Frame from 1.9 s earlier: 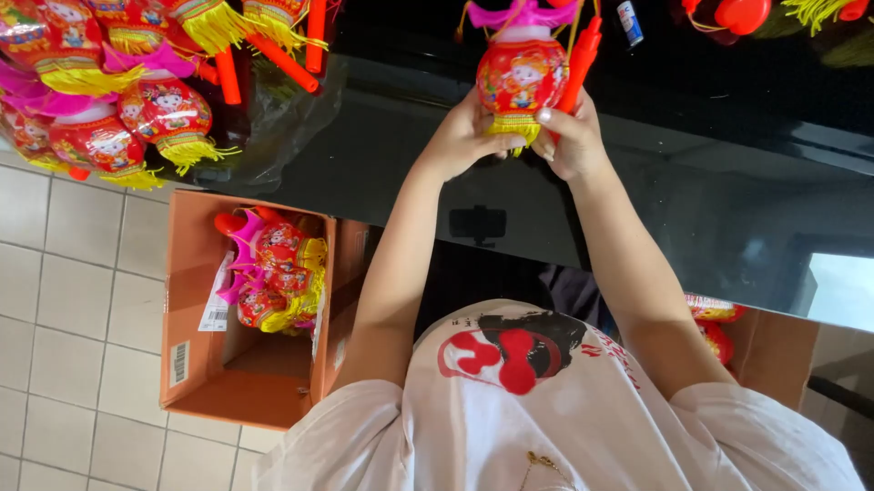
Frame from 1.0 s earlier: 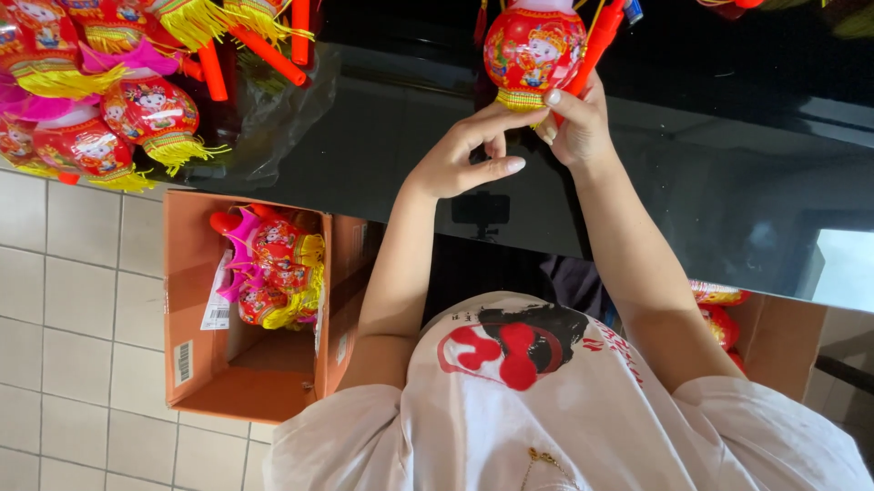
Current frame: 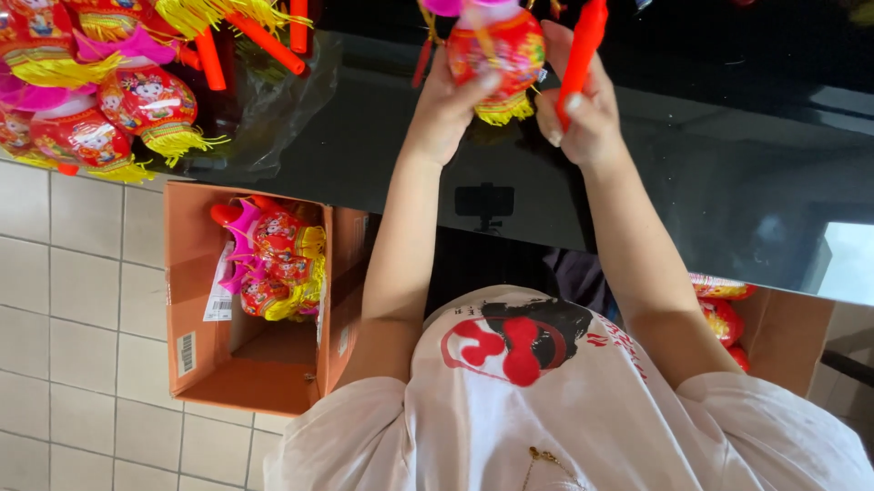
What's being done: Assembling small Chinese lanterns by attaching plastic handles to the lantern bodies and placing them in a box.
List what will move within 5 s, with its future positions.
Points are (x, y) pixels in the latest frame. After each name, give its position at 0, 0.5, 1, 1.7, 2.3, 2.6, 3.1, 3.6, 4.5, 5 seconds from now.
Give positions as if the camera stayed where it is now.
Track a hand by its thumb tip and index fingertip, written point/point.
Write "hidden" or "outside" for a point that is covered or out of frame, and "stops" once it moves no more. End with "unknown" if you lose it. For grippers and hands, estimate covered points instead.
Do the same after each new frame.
red lantern with pink top and yellow fringe: (496, 52) (492, 58) (500, 65) (485, 138) (493, 131) (490, 116) (468, 87) (385, 51) stops
red plastic tube handle: (580, 57) (575, 68) (588, 81) (592, 151) (599, 171) (583, 99) (591, 79) (588, 69) (568, 92) (556, 62)
left hand: (497, 80)/(491, 35) (456, 83)/(493, 46) (471, 111)/(473, 63) (510, 160)/(466, 152) (506, 192)/(469, 73) (510, 145)/(503, 89) (506, 103)/(446, 97) (584, 93)/(550, 61) (567, 65)/(574, 39) (522, 33)/(527, 2)
right hand: (570, 97)/(551, 28) (520, 103)/(529, 103) (529, 103)/(543, 42) (575, 163)/(557, 143) (566, 158)/(571, 124) (574, 126)/(564, 90) (597, 83)/(578, 68) (603, 58)/(582, 53) (570, 80)/(555, 86) (560, 82)/(576, 57)

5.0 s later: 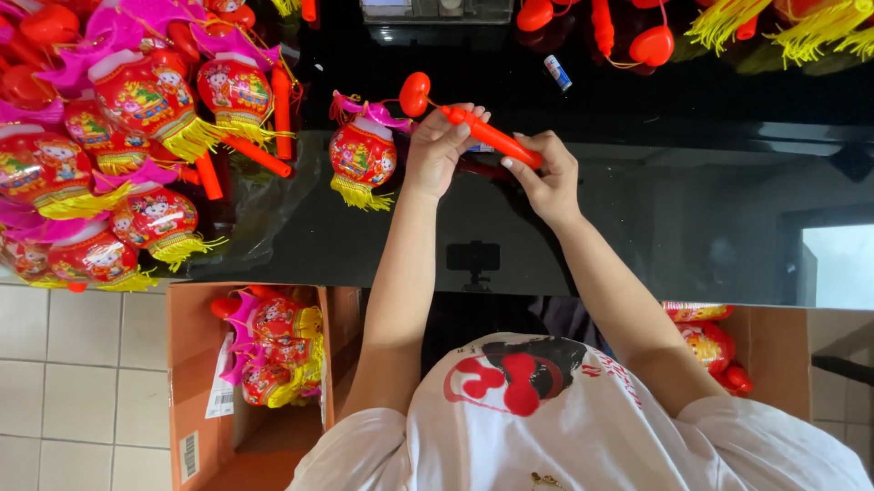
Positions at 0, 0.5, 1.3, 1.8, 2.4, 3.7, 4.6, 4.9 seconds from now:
red plastic tube handle: (500, 142) (498, 141) (512, 123) (446, 139) (455, 146) (482, 144) (475, 144) (506, 142)
blue and white battery: (482, 150) (482, 150) (482, 150) (482, 150) (499, 130) hidden hidden hidden
blue and white battery: (557, 72) (557, 72) (557, 72) (557, 72) (557, 72) (512, 132) (470, 126) (509, 111)
left hand: (468, 123)/(468, 100) (462, 120)/(463, 99) (425, 103)/(439, 90) (413, 102)/(432, 98) (442, 108)/(453, 98) (468, 111)/(476, 100) (461, 111)/(471, 105) (478, 112)/(475, 95)
right hand: (507, 157)/(516, 137) (510, 161)/(524, 146) (525, 146)/(534, 115) (480, 172)/(474, 161) (506, 133)/(501, 119) (513, 131)/(521, 109) (478, 166)/(484, 137) (500, 145)/(502, 131)

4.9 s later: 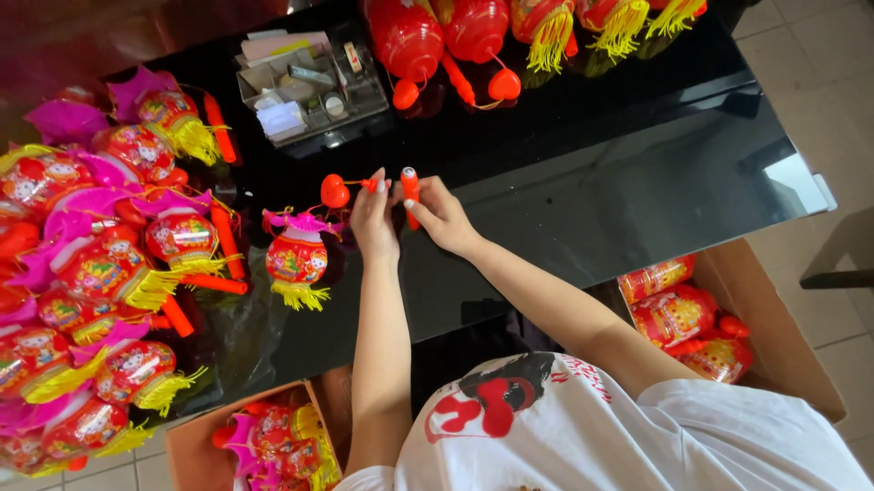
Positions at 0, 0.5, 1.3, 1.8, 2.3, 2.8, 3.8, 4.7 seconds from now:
red plastic tube handle: (411, 199) (392, 200) (396, 199) (389, 197) (396, 200) (403, 202) (409, 211) (410, 210)
left hand: (384, 184)/(378, 172) (368, 186)/(362, 177) (380, 189)/(374, 181) (379, 193)/(371, 174) (382, 197)/(375, 174) (391, 191)/(381, 179) (394, 203)/(382, 179) (400, 204)/(390, 179)

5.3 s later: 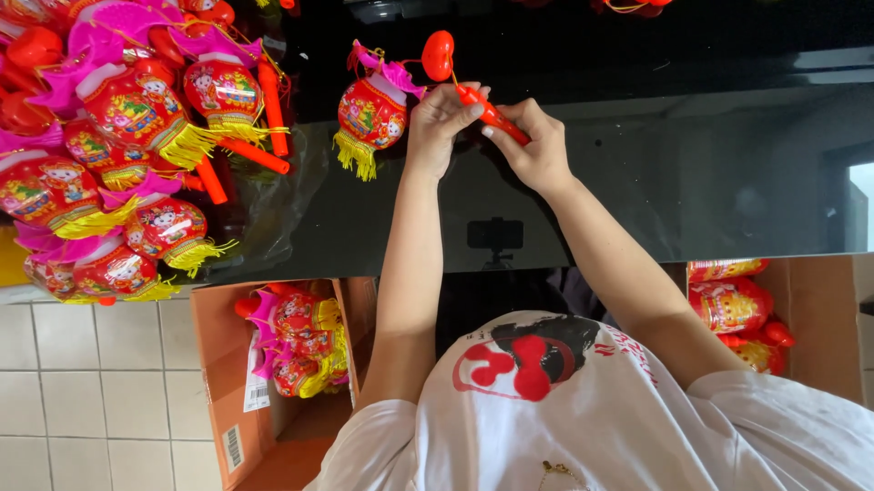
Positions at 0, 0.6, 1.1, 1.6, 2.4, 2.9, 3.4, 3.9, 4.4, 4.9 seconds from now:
red lantern with pink top and yellow fringe: (373, 112) (373, 112) (373, 112) (373, 112) (373, 112) (373, 112) (373, 112) (418, 88) (421, 95) (428, 102)
red plastic tube handle: (497, 119) (494, 115) (497, 125) (497, 133) (504, 137) (500, 139) (513, 121) (522, 108) stops
left hand: (482, 107)/(473, 98) (478, 109)/(478, 82) (471, 107)/(475, 79) (471, 111)/(473, 85) (480, 119)/(488, 89) (481, 118)/(489, 88) (475, 142)/(480, 112) (436, 95)/(409, 77) (413, 105)/(425, 88) (415, 112)/(430, 90)
right hand: (486, 129)/(500, 120) (490, 127)/(492, 114) (501, 119)/(482, 98) (504, 115)/(487, 114) (509, 111)/(481, 133) (491, 132)/(485, 142) (502, 120)/(508, 109) (527, 91)/(501, 94) (523, 93)/(498, 99) (526, 94)/(504, 111)

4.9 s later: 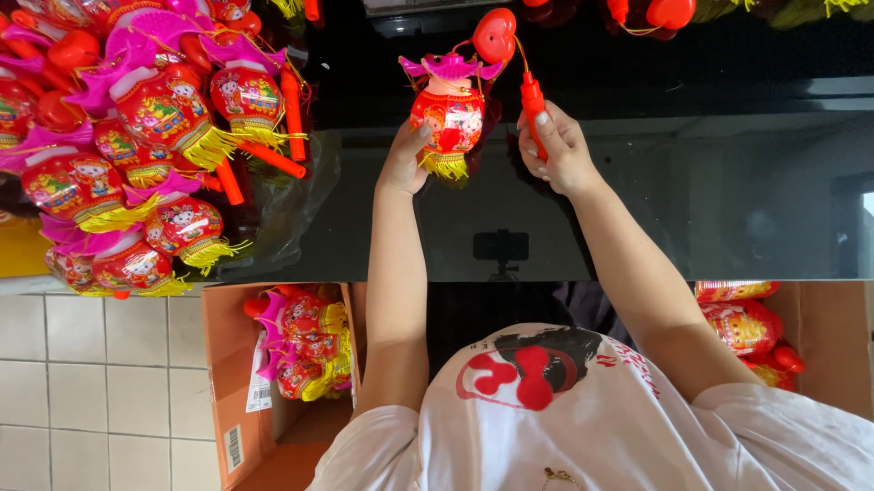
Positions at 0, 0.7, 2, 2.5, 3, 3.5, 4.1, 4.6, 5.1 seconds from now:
red lantern with pink top and yellow fringe: (447, 117) (490, 155) (491, 158) (491, 157) (493, 153) (489, 215) (486, 190) stops
red plastic tube handle: (537, 119) (549, 126) (548, 122) (548, 121) (545, 128) (544, 199) (561, 182) stops
left hand: (430, 124)/(446, 104) (472, 180)/(498, 141) (473, 188)/(502, 139) (474, 185)/(501, 139) (493, 207)/(490, 137) (488, 228)/(500, 238) (464, 195)/(478, 176) stops
right hand: (540, 111)/(517, 127) (567, 105)/(534, 124) (565, 104)/(533, 122) (565, 101)/(532, 119) (543, 143)/(539, 122) (542, 242)/(533, 243) (569, 163)/(544, 150) (564, 164)/(535, 169) (565, 165)/(537, 179)

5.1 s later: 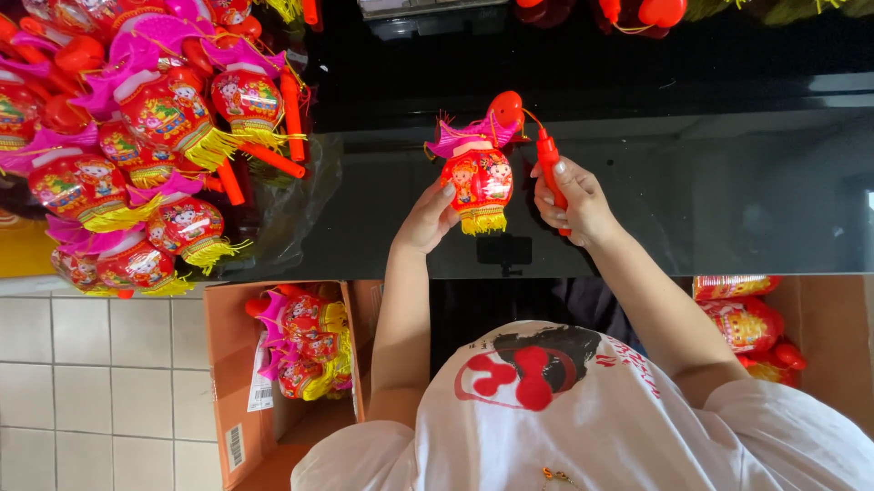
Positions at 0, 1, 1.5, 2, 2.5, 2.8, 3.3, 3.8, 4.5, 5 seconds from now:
red lantern with pink top and yellow fringe: (477, 177) (477, 178) (462, 156) (469, 163) (473, 175) (469, 176) (412, 170) stops
red plastic tube handle: (553, 181) (554, 182) (551, 178) (556, 195) (560, 207) (542, 193) (537, 152) (529, 142) (543, 143) (540, 144)
left hand: (455, 187)/(473, 173) (454, 188)/(471, 174) (421, 157)/(486, 165) (421, 167)/(498, 172) (427, 177)/(492, 184) (478, 178)/(452, 157) (548, 194)/(547, 179) (513, 116)/(522, 99) (507, 120)/(519, 102) (502, 120)/(515, 103)
right hand: (558, 159)/(531, 173) (558, 159)/(532, 172) (563, 144)/(534, 152) (572, 164)/(538, 158) (573, 179)/(540, 177) (543, 177)/(528, 170) (535, 161)/(538, 151) (549, 158)/(546, 137) (552, 162)/(566, 139) (558, 165)/(565, 135)

